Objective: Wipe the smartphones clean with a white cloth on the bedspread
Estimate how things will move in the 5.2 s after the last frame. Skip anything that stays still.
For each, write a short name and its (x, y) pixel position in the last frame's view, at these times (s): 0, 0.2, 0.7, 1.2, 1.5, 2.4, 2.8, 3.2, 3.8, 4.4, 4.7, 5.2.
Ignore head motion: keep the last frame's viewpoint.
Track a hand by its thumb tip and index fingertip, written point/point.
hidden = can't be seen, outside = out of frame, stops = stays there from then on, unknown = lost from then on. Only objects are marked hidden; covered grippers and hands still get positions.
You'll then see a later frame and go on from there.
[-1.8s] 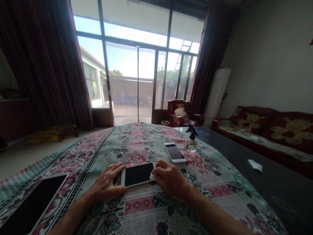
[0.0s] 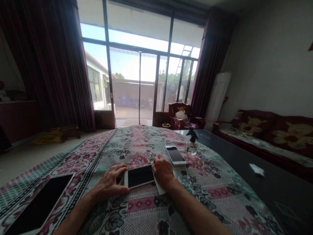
white cloth: (159, 185) (170, 183) (153, 187) (164, 181) (157, 193) (151, 196) (157, 190) (154, 192) (131, 174) (133, 174) (146, 172) (149, 173)
right hand: (155, 163)/(155, 164) (164, 159)/(163, 162) (144, 169)/(145, 172) (156, 160)/(155, 161) (144, 171)/(145, 174) (140, 170)/(141, 173) (146, 165)/(147, 168) (147, 168)/(145, 169) (134, 180)/(130, 178) (135, 177)/(132, 175) (147, 172)/(144, 169) (151, 173)/(148, 170)

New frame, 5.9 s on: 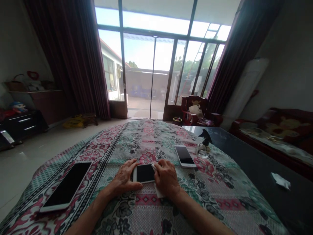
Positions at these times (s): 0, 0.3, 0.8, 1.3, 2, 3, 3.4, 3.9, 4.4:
white cloth: (158, 188) (146, 168) (144, 170) (143, 171) (142, 172) (147, 169) (180, 176) (169, 177) (172, 185)
right hand: (156, 171)/(153, 167) (145, 171)/(145, 170) (144, 172)/(143, 170) (145, 174)/(144, 172) (144, 176)/(141, 174) (150, 172)/(148, 171) (161, 166)/(159, 166) (149, 173)/(147, 171) (165, 166)/(161, 165)

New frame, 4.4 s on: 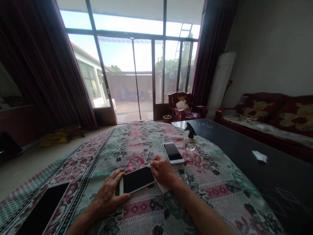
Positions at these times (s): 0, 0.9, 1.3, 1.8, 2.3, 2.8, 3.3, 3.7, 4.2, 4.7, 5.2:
white cloth: (162, 186) (166, 192) (157, 194) (154, 199) (163, 188) (172, 196) (166, 197) (163, 193) (154, 193) (159, 193) (138, 203)
left hand: (125, 193)/(126, 173) (122, 197)/(124, 175) (122, 197)/(124, 175) (122, 197)/(124, 174) (121, 199)/(123, 172) (119, 199)/(122, 176) (120, 199)/(122, 176) (119, 199)/(122, 176) (119, 200)/(122, 176) stops
right hand: (154, 167)/(149, 168) (149, 176)/(145, 178) (143, 177)/(140, 179) (141, 179)/(136, 182) (153, 168)/(146, 169) (155, 182)/(148, 184) (151, 179)/(146, 181) (150, 172)/(148, 177) (145, 171)/(142, 173) (148, 173)/(144, 177) (130, 179)/(126, 181)

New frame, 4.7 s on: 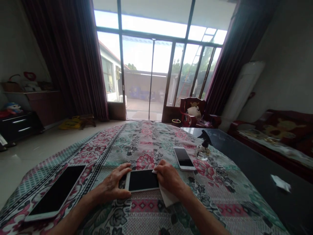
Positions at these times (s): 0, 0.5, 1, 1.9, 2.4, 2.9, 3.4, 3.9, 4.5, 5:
white cloth: (167, 196) (146, 200) (156, 199) (140, 201) (144, 216) (139, 202) (145, 215) (162, 199) (164, 195) (153, 205)
right hand: (158, 173)/(153, 176) (140, 175)/(136, 176) (151, 175)/(147, 175) (136, 176)/(132, 175) (133, 192)/(130, 190) (130, 178)/(126, 174) (136, 190)/(133, 187) (159, 173)/(154, 172) (160, 171)/(155, 170) (146, 179)/(141, 177)

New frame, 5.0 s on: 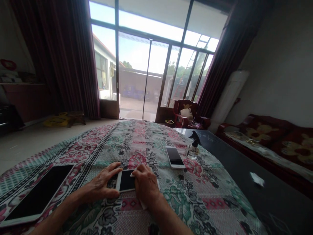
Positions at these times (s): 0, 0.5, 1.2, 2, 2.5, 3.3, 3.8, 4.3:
white cloth: (143, 203) (160, 197) (160, 191) (160, 197) (142, 180) (139, 174) (129, 186) (136, 188)
right hand: (137, 177)/(132, 176) (153, 174)/(148, 173) (154, 170)/(149, 172) (153, 175)/(149, 177) (144, 183)/(140, 182) (142, 177)/(137, 177) (131, 193)/(127, 193) (140, 189)/(133, 195)

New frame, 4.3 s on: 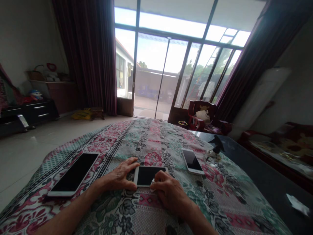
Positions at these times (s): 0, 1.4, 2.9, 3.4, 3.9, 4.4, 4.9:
white cloth: (153, 185) (155, 180) (168, 185) (164, 176) (156, 197) (164, 185) (163, 185)
right hand: (157, 188)/(150, 191) (158, 178)/(155, 182) (143, 178)/(139, 183) (142, 167)/(139, 172) (140, 174)/(137, 178) (138, 182)/(135, 186) (137, 178)/(135, 182)

